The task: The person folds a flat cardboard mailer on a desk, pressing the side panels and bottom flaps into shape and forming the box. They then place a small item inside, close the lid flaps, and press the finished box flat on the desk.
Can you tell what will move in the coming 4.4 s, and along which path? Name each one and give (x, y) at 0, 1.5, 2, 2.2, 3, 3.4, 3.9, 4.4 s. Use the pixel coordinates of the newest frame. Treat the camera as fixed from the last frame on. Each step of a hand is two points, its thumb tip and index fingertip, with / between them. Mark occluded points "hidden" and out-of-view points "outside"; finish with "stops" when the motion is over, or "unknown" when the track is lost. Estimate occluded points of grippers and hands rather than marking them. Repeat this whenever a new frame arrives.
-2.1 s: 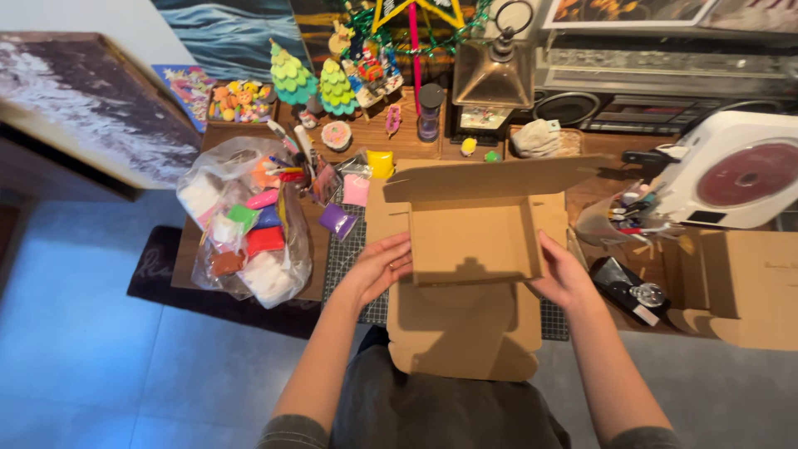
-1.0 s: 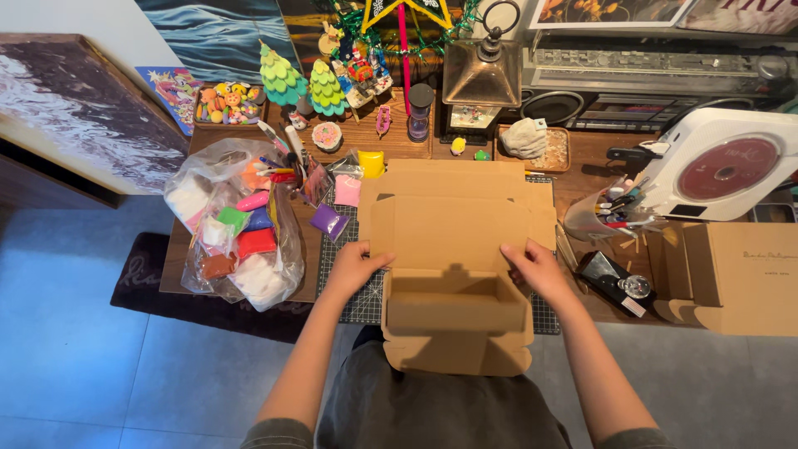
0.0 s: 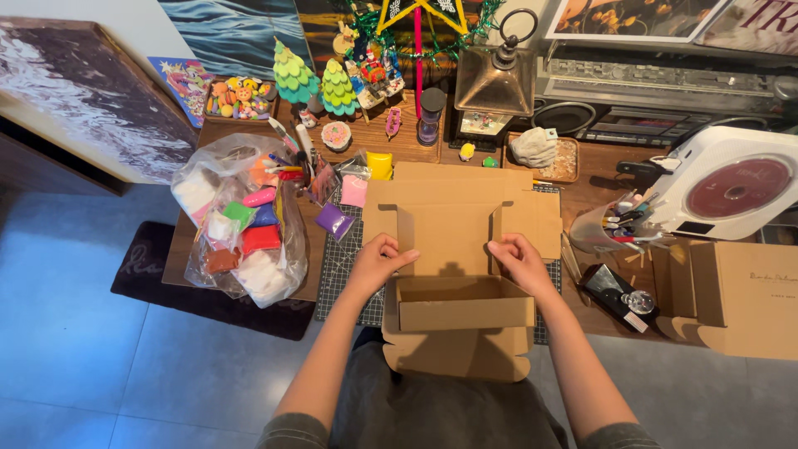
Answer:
folded cardboard mailer box: (456, 268) (463, 224) (464, 226) (466, 227) (465, 238) stops
left hand: (418, 254)/(401, 246) (408, 213)/(412, 193) (410, 208)/(415, 192) (410, 214)/(418, 196) (414, 240)/(414, 213) (417, 240)/(409, 214) stops
right hand: (488, 238)/(489, 234) (551, 206)/(550, 184) (555, 202)/(538, 191) (561, 203)/(539, 200) (529, 236)/(518, 232) (517, 243)/(517, 233) (514, 243)/(514, 236) (509, 242)/(511, 234)

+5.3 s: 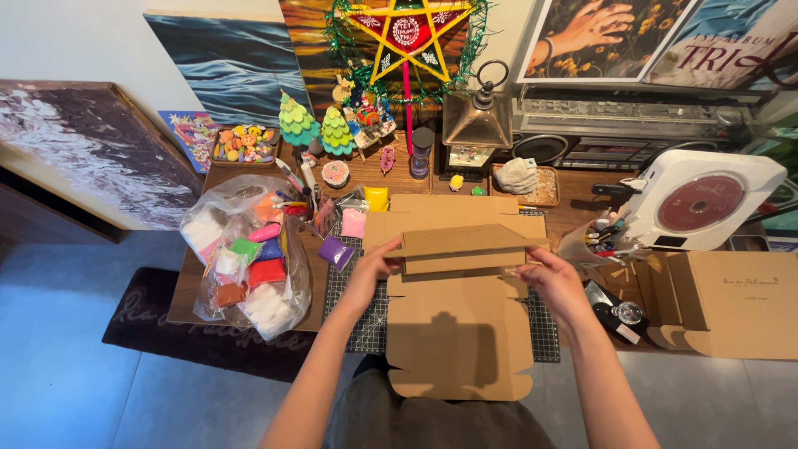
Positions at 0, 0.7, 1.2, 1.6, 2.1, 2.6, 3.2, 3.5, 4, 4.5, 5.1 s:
folded cardboard mailer box: (461, 252) (463, 261) (460, 269) (456, 241) (464, 274) (463, 284) (456, 290) (444, 288) (697, 238) (764, 303) (742, 302)
left hand: (382, 254)/(404, 233) (425, 249)/(417, 230) (435, 264)/(424, 243) (411, 274)/(409, 239) (374, 256)/(373, 235) (408, 292)/(408, 287) (391, 316)/(393, 318) (376, 322)/(379, 310) (558, 298)/(559, 287) (648, 332)/(642, 322) (643, 344)/(600, 310)
right hand: (526, 263)/(519, 247) (516, 251)/(508, 242) (514, 255)/(497, 254) (534, 261)/(511, 246) (525, 279)/(519, 262) (522, 291)/(521, 283) (496, 327)/(497, 323) (487, 320)/(488, 304) (742, 292)/(740, 278) outside (789, 333)/(776, 319)

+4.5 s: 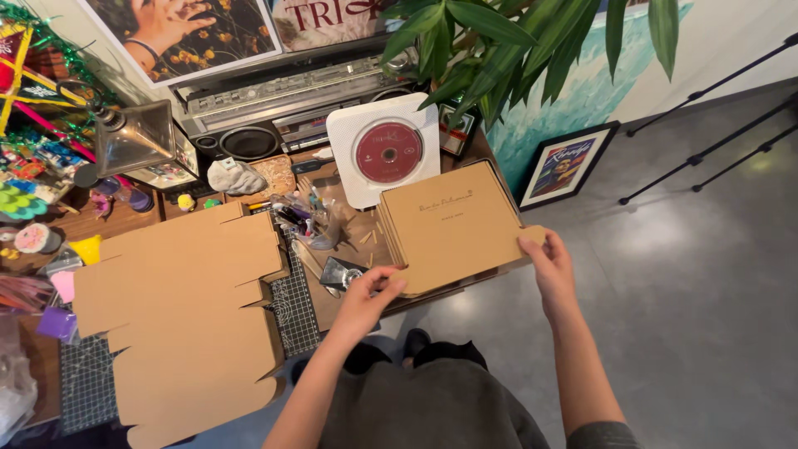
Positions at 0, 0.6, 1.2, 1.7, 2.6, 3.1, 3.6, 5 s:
left hand: (401, 285)/(402, 275) (404, 296)/(382, 274) (386, 281)/(380, 273) (378, 288)/(380, 277) (179, 336)/(193, 327) (211, 330)/(177, 288) (218, 328)/(178, 290) (190, 437)/(171, 412)
right hand: (526, 240)/(527, 229) (520, 240)/(517, 228) (532, 234)/(522, 225) (549, 269)/(518, 273) (468, 314)/(447, 313) (228, 306)/(234, 265) (248, 303)/(254, 268) (305, 394)/(308, 357)

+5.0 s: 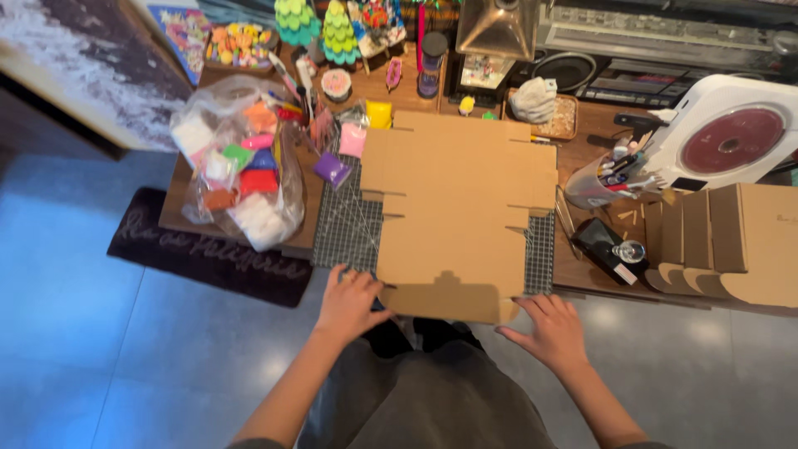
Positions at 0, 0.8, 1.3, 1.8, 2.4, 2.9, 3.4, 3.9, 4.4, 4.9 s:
black stamp with clear knob: (616, 251) (616, 251) (616, 251) (616, 251) (616, 251) (605, 247) (611, 247) (570, 245) (465, 267) (451, 266)
left hand: (389, 315)/(378, 287) (383, 319)/(374, 287) (377, 318)/(380, 295) (379, 323)/(378, 298) (384, 331)/(375, 300) (413, 275)/(401, 257) (420, 283)/(426, 244) (394, 290)/(372, 237) (393, 321)/(378, 241) (394, 320)/(379, 241)
right hand: (502, 329)/(518, 299) (489, 330)/(499, 305) (494, 337)/(511, 317) (495, 339)/(513, 321) (499, 338)/(512, 316) (604, 266)/(631, 241) (613, 258)/(632, 242) (572, 259)/(590, 241) (468, 284)/(474, 258) (453, 285)/(457, 260)

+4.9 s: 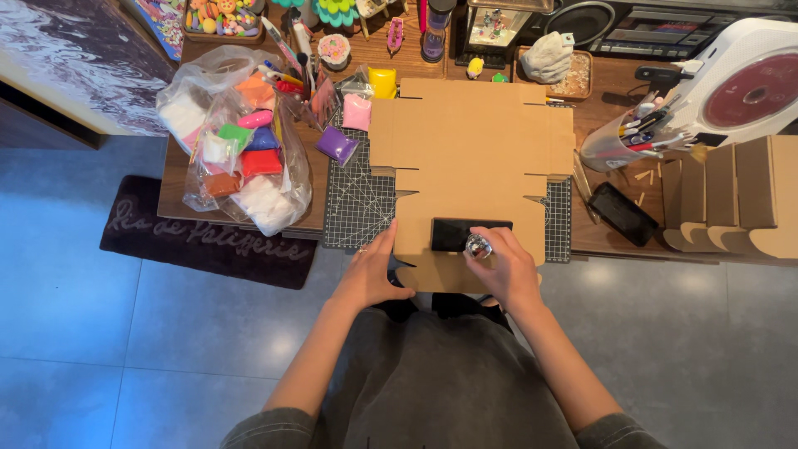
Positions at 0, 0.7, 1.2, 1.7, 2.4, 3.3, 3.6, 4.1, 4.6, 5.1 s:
left hand: (411, 295)/(390, 216) (411, 276)/(395, 210) (440, 255)/(451, 218) (435, 255)/(447, 217) (422, 249)/(428, 214) (421, 245)/(426, 213) (426, 254)/(426, 214) stops
right hand: (470, 256)/(473, 231) (465, 255)/(473, 231) (479, 262)/(485, 224) (515, 265)/(524, 215) (500, 258)/(501, 217) (497, 260)/(501, 217) (497, 260)/(500, 218) (500, 259)/(503, 216) (501, 262)/(508, 209) (484, 282)/(502, 238)

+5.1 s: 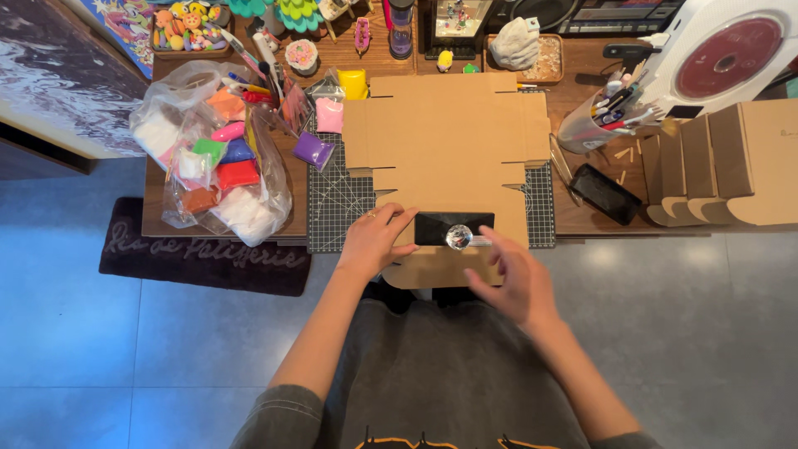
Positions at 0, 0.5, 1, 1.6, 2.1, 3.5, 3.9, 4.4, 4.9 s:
left hand: (414, 248)/(414, 210) (413, 249)/(413, 210) (413, 249)/(413, 210) (415, 249)/(412, 207) (414, 249)/(412, 207) (393, 235)/(403, 199) (388, 231)/(398, 200) (389, 232)/(399, 203) (389, 233)/(398, 207)
right hand: (471, 273)/(485, 229) (448, 260)/(457, 218) (447, 246)/(454, 213) (448, 243)/(454, 214) (449, 244)/(454, 217) (450, 243)/(454, 215) (450, 239)/(454, 209) (451, 240)/(455, 207) (453, 261)/(456, 236)

